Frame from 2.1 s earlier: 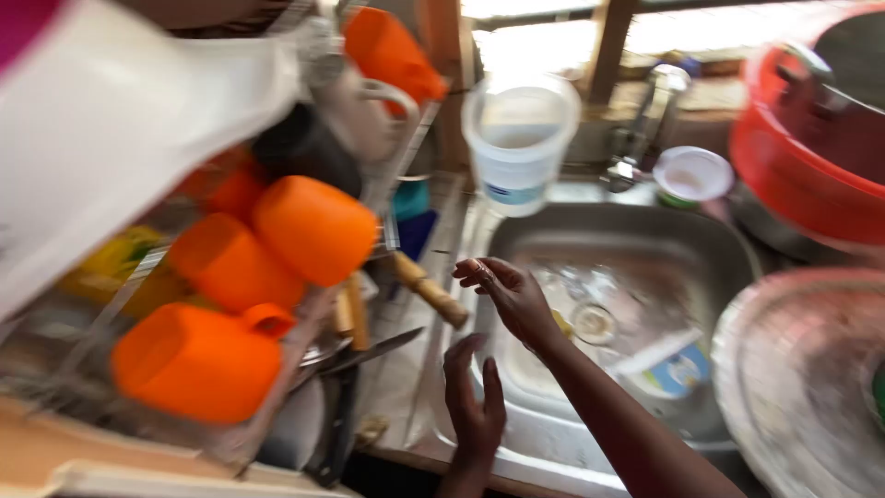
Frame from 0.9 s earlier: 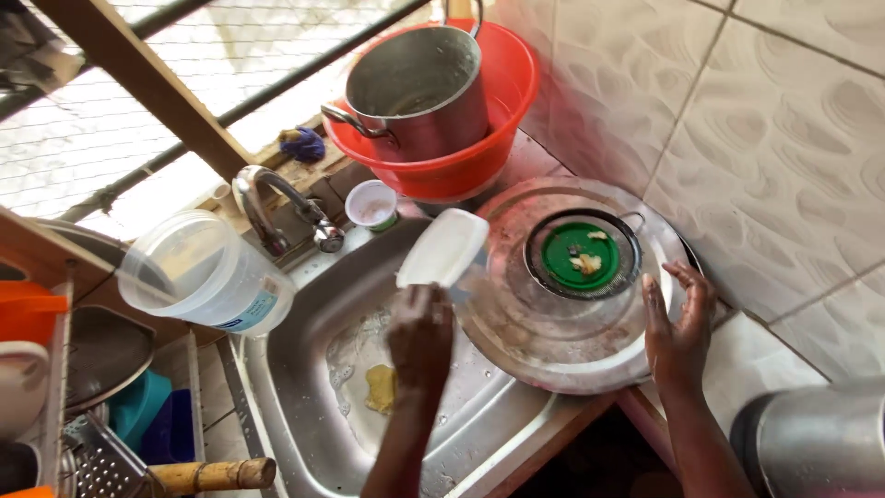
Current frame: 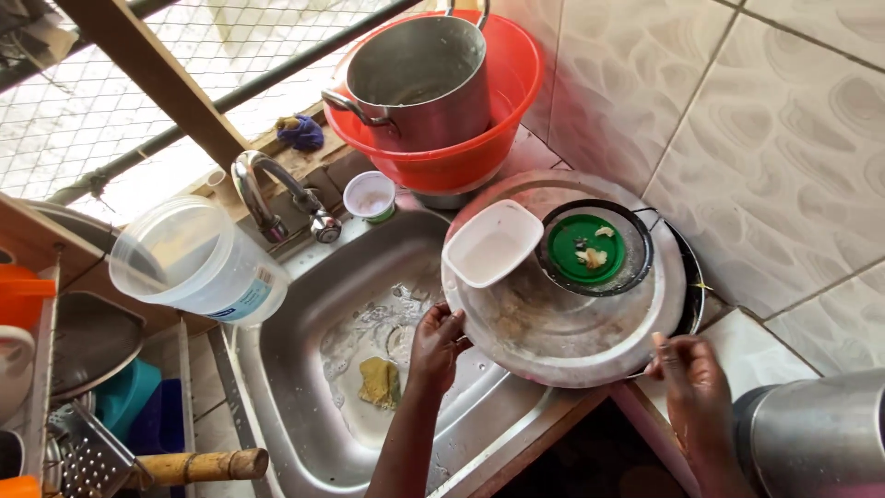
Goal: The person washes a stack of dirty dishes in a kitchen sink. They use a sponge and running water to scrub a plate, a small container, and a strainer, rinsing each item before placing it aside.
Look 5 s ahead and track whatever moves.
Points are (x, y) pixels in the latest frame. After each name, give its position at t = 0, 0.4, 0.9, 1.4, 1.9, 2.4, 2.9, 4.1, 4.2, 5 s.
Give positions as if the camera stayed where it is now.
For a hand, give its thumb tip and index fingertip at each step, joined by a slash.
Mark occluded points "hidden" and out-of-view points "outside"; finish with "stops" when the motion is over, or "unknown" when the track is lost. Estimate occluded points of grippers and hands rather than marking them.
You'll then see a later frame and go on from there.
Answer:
white rectangular plastic tub: (492, 245) (492, 245) (492, 245) (492, 245) (492, 245) (492, 245) (451, 269) (387, 321) stops
large round metal lid: (564, 279) (577, 286) (615, 257) (648, 235) (644, 230) (602, 261) (555, 303) (606, 295) (608, 297) (605, 305)
black-rimmed mesh strainer: (595, 248) (595, 248) (595, 248) (595, 248) (595, 248) (595, 248) (595, 248) (595, 248) (585, 289) (507, 308)
dirty cream plate: hidden hidden hidden hidden (468, 292) (366, 331) stops
left hand: (460, 312)/(458, 308) (445, 311)/(446, 304) (465, 285)/(466, 277) (474, 267)/(474, 261) (429, 279)/(432, 273) (336, 357)/(331, 356) (461, 298)/(422, 254) (574, 323)/(581, 293) (564, 319)/(574, 317) (500, 352)/(517, 349)
right hand: (657, 341)/(661, 359) (665, 367)/(669, 325) (727, 342)/(720, 297) (779, 323)/(778, 275) (793, 315)/(785, 279) (704, 328)/(700, 292) (632, 357)/(627, 322) (680, 354)/(685, 332) (693, 353)/(704, 315) (589, 329)/(586, 322)

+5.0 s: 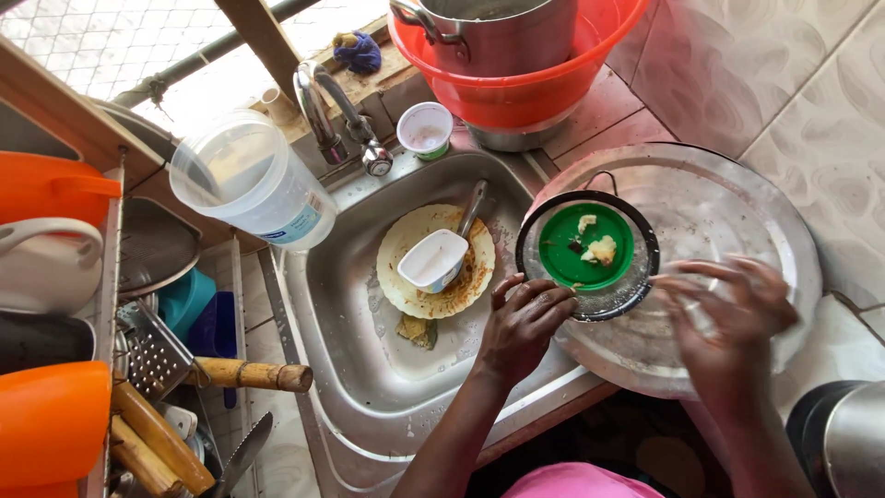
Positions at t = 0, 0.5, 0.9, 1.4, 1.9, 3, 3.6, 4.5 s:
large round metal lid: (673, 270) (673, 270) (673, 270) (673, 270) (673, 270) (673, 270) (673, 270) (548, 256)
black-rimmed mesh strainer: (588, 255) (532, 276) (516, 282) (497, 276) (466, 269) (472, 340) (510, 300) (510, 300)
small green plastic lid: (586, 246) (533, 258) (534, 274) (525, 269) (575, 222) (633, 130) stops
left hand: (557, 304)/(576, 304) (519, 320)/(530, 325) (492, 319)/(502, 324) (484, 323)/(493, 314) (457, 317)/(467, 309) (466, 363)/(463, 362) (471, 341)/(467, 330) (423, 280)/(427, 278)
right hand: (661, 292)/(662, 284) (567, 281)/(564, 231) (564, 258)/(550, 223) (554, 263)/(530, 213) (605, 204)/(586, 187) (564, 381)/(518, 274) (566, 332)/(540, 252) (798, 313)/(844, 288)

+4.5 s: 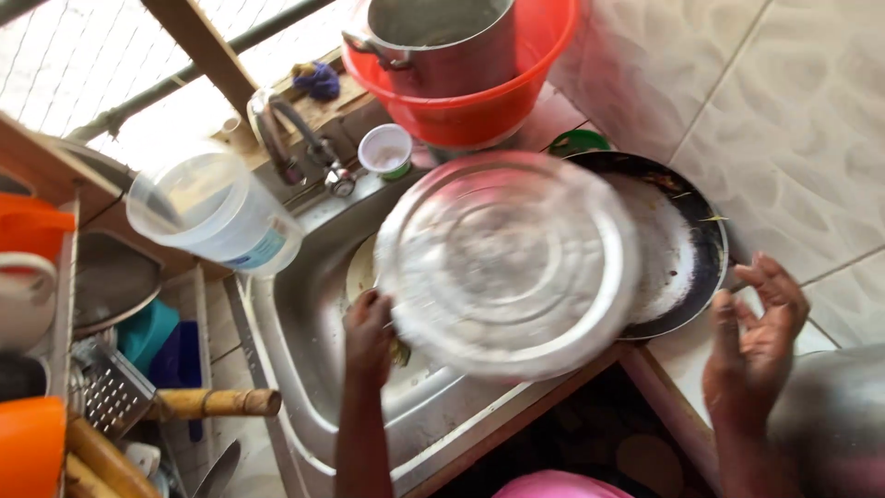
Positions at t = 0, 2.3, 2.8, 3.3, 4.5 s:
large round metal lid: (506, 266) (567, 229) stops
yellow and green sponge: (382, 350) (382, 350) (382, 350) (410, 342) (382, 264)
right hand: (720, 298)/(754, 272) (335, 243)/(323, 235) (401, 323)/(401, 328) (396, 260)/(400, 273) (377, 257)/(400, 291)

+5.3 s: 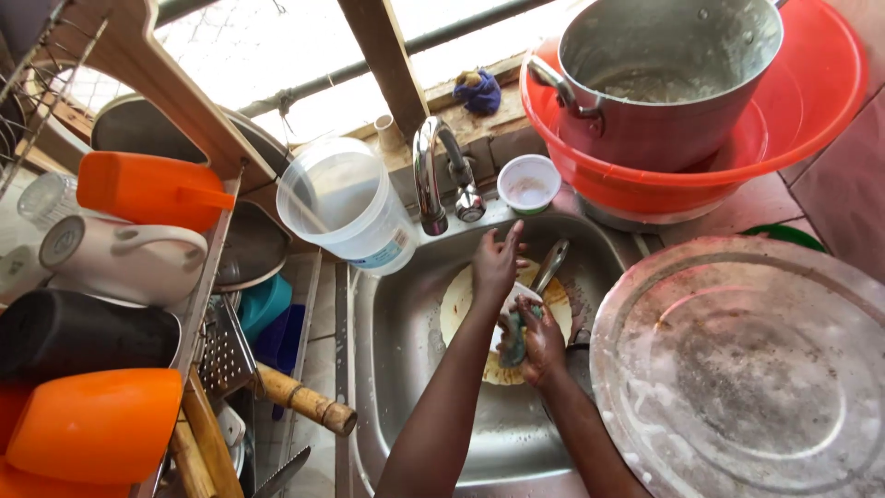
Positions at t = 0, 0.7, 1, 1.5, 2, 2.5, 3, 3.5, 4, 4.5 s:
yellow and green sponge: (517, 336) (506, 341) (502, 344) (497, 332) (503, 330) (512, 326) (498, 351) (497, 405) (491, 362) (502, 329)
small round soap cup: (528, 185) (491, 276) (463, 306) (459, 320) (463, 323) (468, 322) (454, 345) (446, 385) (456, 400) (445, 402)
left hand: (522, 223)/(500, 235) (479, 293)/(481, 304) (468, 315)/(467, 305) (470, 335)/(476, 344) (484, 347)/(489, 348) (473, 350)/(494, 339) (485, 374)/(482, 357) (470, 409)/(462, 401) (471, 400)/(464, 391) (512, 334)/(508, 323)
right hand: (517, 297)/(522, 305) (502, 294)/(508, 280) (479, 324)/(494, 297) (478, 329)/(492, 305) (479, 323)/(491, 305) (486, 311)/(496, 302) (461, 335)/(477, 340) (451, 386)/(484, 393) (476, 326)/(481, 330) (498, 313)/(482, 297)

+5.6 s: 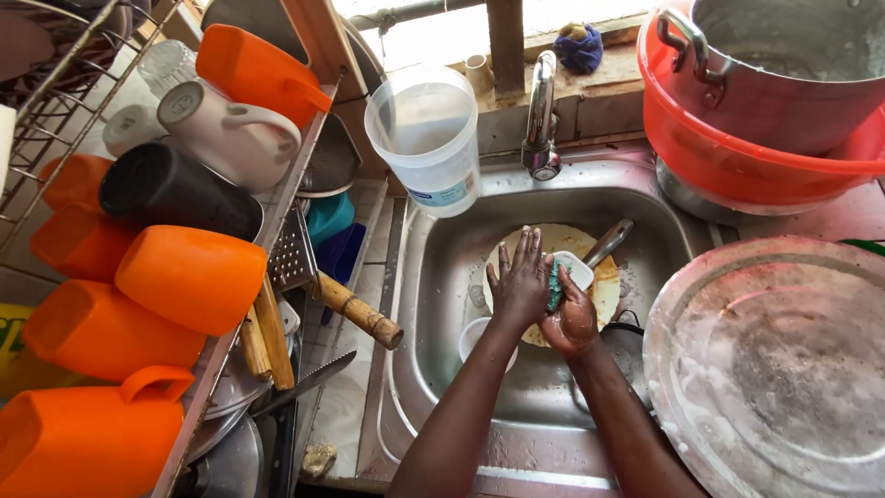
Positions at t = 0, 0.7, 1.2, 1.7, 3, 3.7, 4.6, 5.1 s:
yellow and green sponge: (555, 286) (553, 280) (535, 263) (547, 266) (481, 351) (502, 346) (444, 298) (455, 300)
small round soap cup: (484, 344) (484, 344) (484, 344) (484, 344) (481, 345) (486, 337) (593, 165) (611, 136)
left hand: (553, 258)/(538, 232) (544, 275)/(535, 253) (532, 270)/(522, 275) (554, 283)/(537, 265) (503, 376)/(493, 358) (516, 385)/(510, 344) (438, 281)/(444, 273) (450, 283)/(457, 278)
right hand: (564, 257)/(540, 250) (549, 270)/(543, 273) (536, 271)/(543, 258) (558, 256)/(547, 257) (509, 360)/(513, 358) (505, 337)/(515, 335) (593, 193)/(600, 191) (603, 179)/(603, 176)

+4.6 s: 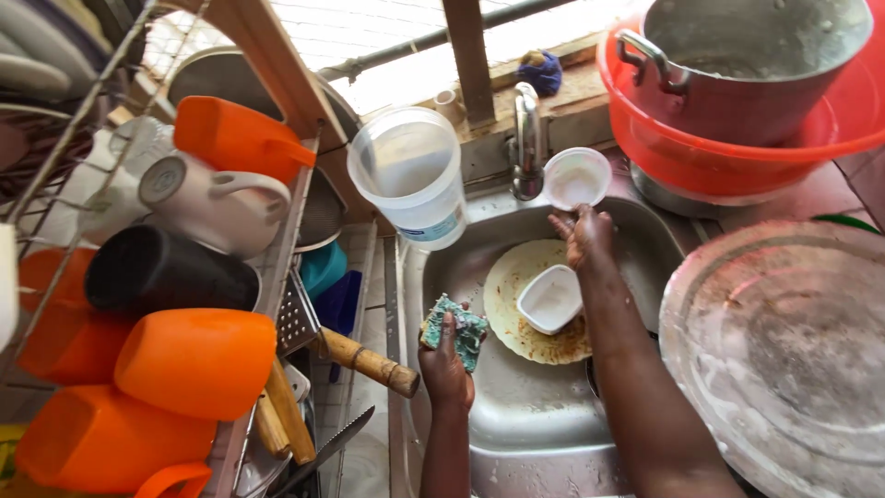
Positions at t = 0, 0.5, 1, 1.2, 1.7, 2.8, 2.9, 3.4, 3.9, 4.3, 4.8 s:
black-rimmed mesh strainer: (597, 376) (597, 376) (597, 376) (597, 376) (597, 376) (629, 372) (631, 366) (587, 376) (542, 299) (531, 298) (514, 294)
yellow and green sponge: (455, 332) (465, 333) (506, 306) (522, 317) (498, 303) (493, 334) (491, 333) (474, 325) (508, 213) (520, 205) (501, 289)
small round soap cup: (577, 180) (590, 151) stops
left hand: (447, 316)/(451, 307) (458, 316)/(464, 310) (510, 303)/(492, 288) (552, 318)/(527, 288) (505, 296)/(481, 276) (491, 306)/(479, 327) (505, 313)/(484, 323) (481, 313)/(460, 303) (515, 199)/(502, 199) (525, 167)/(532, 174) (521, 290)/(510, 271)
right hand: (578, 206)/(583, 202) (585, 191)/(583, 188) (504, 321)/(506, 280) (509, 322)/(511, 280) (498, 342)/(499, 300) (572, 380)/(590, 383) (584, 372)/(596, 378) (582, 321)/(592, 339) (577, 266)/(561, 269) (559, 268)/(544, 272) (539, 278)/(524, 271)

